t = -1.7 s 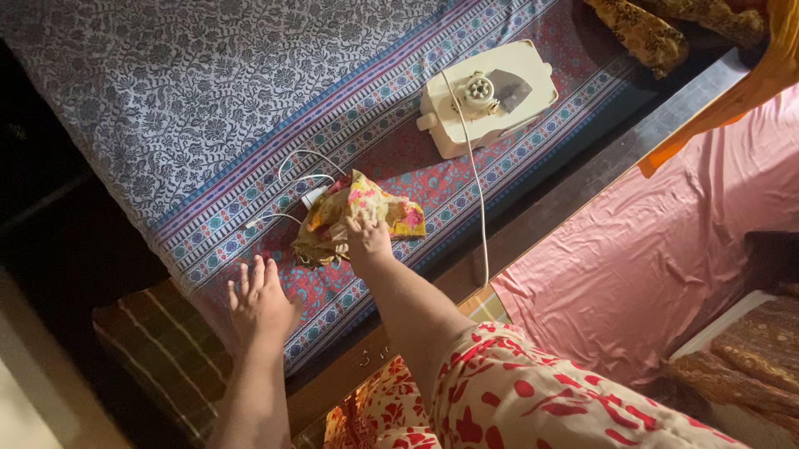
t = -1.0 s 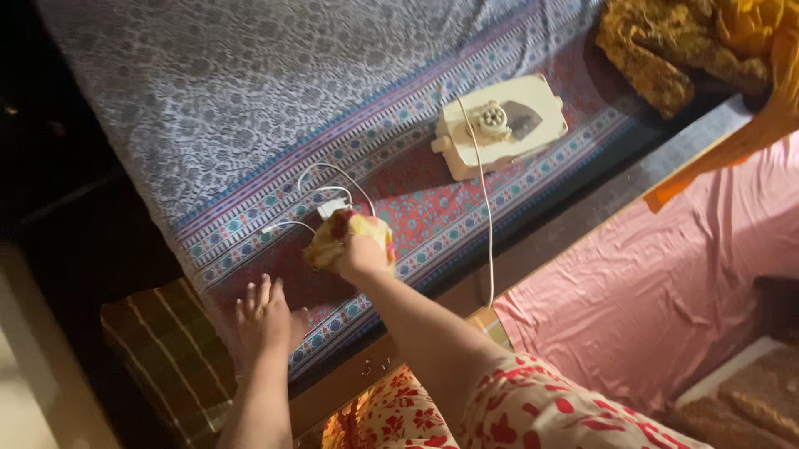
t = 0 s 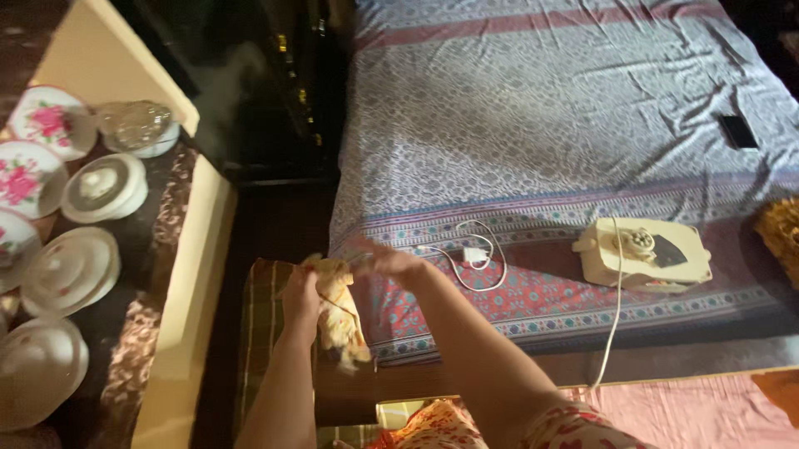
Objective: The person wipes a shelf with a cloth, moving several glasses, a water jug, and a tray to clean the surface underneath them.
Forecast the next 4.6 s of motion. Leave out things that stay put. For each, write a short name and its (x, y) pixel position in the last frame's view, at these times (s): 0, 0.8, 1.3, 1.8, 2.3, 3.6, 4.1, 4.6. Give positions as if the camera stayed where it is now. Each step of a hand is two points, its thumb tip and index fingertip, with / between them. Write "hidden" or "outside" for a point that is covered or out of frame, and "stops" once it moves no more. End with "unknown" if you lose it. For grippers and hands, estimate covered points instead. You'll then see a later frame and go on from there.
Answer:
yellow floral cloth: (337, 306) (280, 259) (212, 265) (189, 233) (178, 181) (137, 62) (21, 9) outside
left hand: (313, 275)/(315, 269) (220, 311)/(193, 284) (148, 295)/(111, 253) (144, 262)/(99, 202) (150, 195)/(127, 167) (98, 56)/(56, 20) outside (2, 40)/outside
right hand: (359, 271)/(347, 246) (276, 261)/(288, 245) (192, 276)/(208, 251) (160, 243)/(168, 217) (151, 183)/(144, 157) (122, 51)/(125, 41) outside outside

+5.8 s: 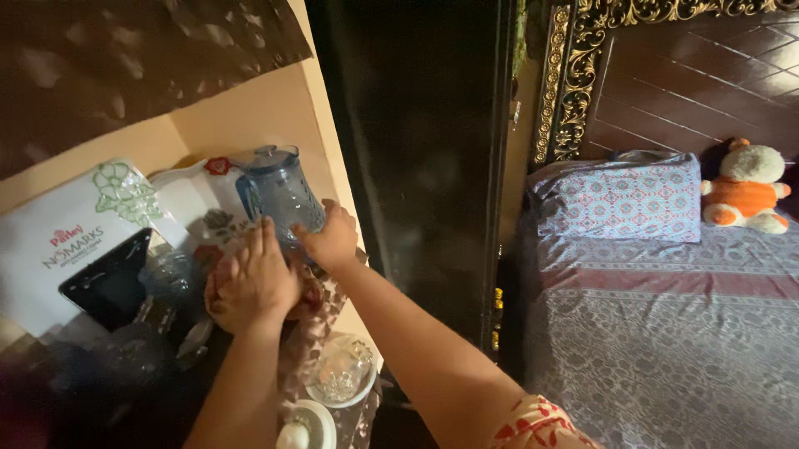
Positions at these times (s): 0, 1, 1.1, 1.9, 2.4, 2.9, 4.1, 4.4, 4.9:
blue lidded water jug: (282, 197) (284, 200) (285, 200) (431, 265) (504, 432) outside outside outside outside
left hand: (295, 257)/(263, 219) (308, 241)/(270, 213) (307, 246)/(270, 214) (372, 254)/(357, 235) (459, 308)/(452, 314) (510, 435)/outside outside outside outside
right hand: (294, 229)/(326, 202) (271, 218)/(311, 174) (269, 217)/(311, 175) (399, 269)/(455, 238) (480, 422)/(536, 380) outside outside outside outside

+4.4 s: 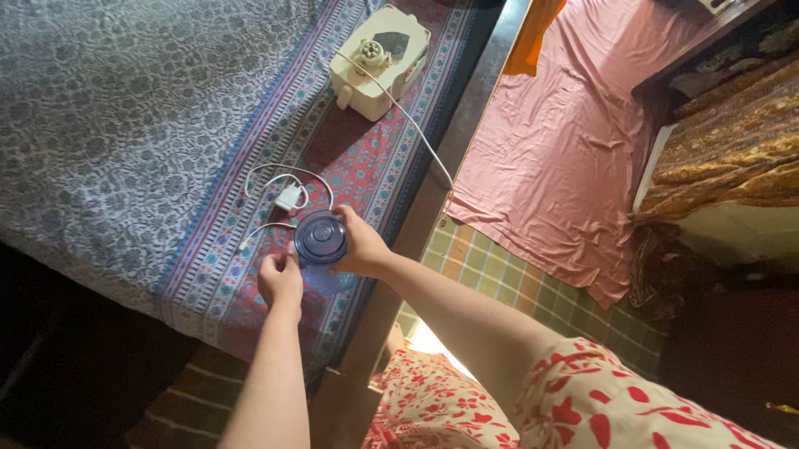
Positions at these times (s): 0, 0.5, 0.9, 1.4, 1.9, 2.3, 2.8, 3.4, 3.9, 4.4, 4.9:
blue lidded water jug: (322, 247) (332, 235) (326, 236) (341, 272) (341, 272) (341, 272) (341, 272) (341, 272) (341, 272) (341, 272) hidden
left hand: (293, 245)/(290, 262) (322, 252)/(303, 254) (335, 256)/(302, 249) (323, 269)/(284, 253) (242, 310)/(202, 300) (184, 376)/(131, 372) outside outside outside outside outside
right hand: (330, 272)/(332, 209) (355, 249)/(338, 198) (354, 255)/(335, 204) (329, 278)/(312, 207) (277, 309)/(257, 237) (263, 338)/(226, 285) (189, 420)/(145, 375) outside outside outside outside

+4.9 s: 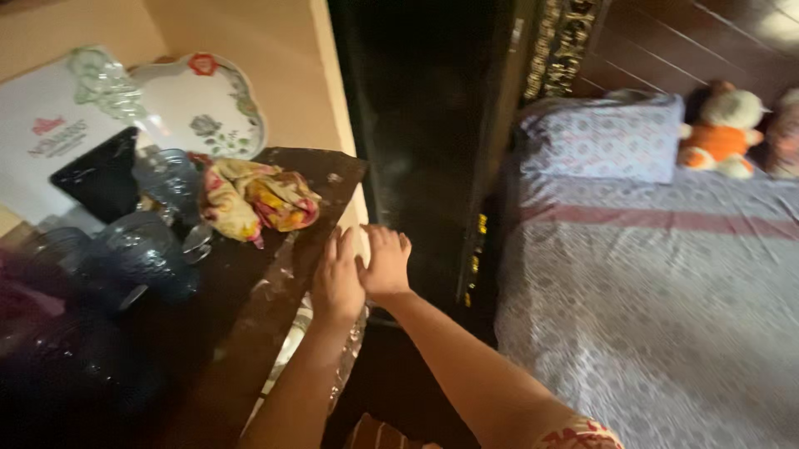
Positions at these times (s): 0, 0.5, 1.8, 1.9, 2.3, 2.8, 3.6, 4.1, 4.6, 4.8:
yellow floral cloth: (256, 197) (259, 174) (331, 134) (310, 151) (306, 166) (307, 165) (319, 161) stops
blue textured drinking glass: (170, 185) (170, 185) (170, 185) (170, 185) (170, 185) (170, 185) (170, 185) (186, 180) (202, 150) (211, 130)
left hand: (357, 258)/(351, 225) (292, 202)/(267, 173) (274, 218)/(267, 215) (275, 215)/(258, 211) (276, 214)/(243, 196) (281, 217)/(236, 198) (283, 212)/(234, 193) (274, 210)/(237, 203) (282, 213)/(236, 202) (282, 213)/(240, 201)
right hand: (359, 258)/(363, 225) (297, 190)/(305, 160) (360, 97)/(352, 91) (295, 123)/(295, 99) (258, 187)/(260, 190) (269, 191)/(267, 177) (214, 187)/(196, 142) (197, 197)/(199, 158) (205, 176)/(229, 149) (215, 153)/(243, 132)

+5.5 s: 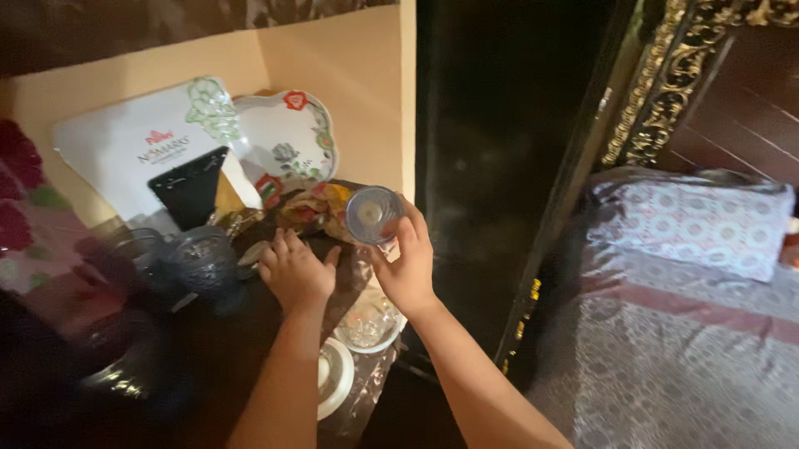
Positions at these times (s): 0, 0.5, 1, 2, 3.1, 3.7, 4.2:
blue textured drinking glass: (375, 217) (396, 253) (471, 346) outside outside outside outside
left hand: (336, 251)/(287, 230) (333, 255)/(290, 231) (425, 311)/(409, 270) outside outside outside outside
right hand: (366, 245)/(385, 229) (387, 273)/(407, 269) (450, 362)/(479, 367) outside outside outside outside

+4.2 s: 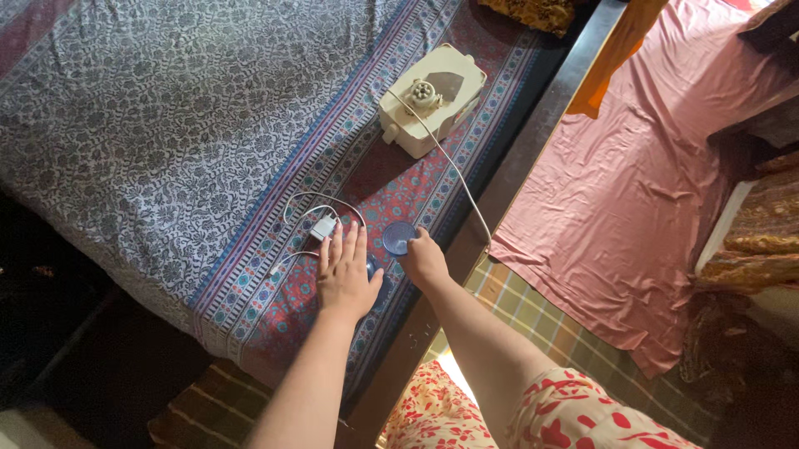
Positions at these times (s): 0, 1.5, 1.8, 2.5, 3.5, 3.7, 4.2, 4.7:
blue textured drinking glass: (399, 239) (434, 271) (434, 271) (434, 271) hidden hidden hidden hidden
left hand: (380, 271)/(359, 226) (278, 326)/(229, 303) (211, 381)/(146, 367) outside outside outside unknown
right hand: (400, 262)/(411, 249) (319, 260)/(323, 235) (229, 343)/(215, 310) outside outside outside outside outside

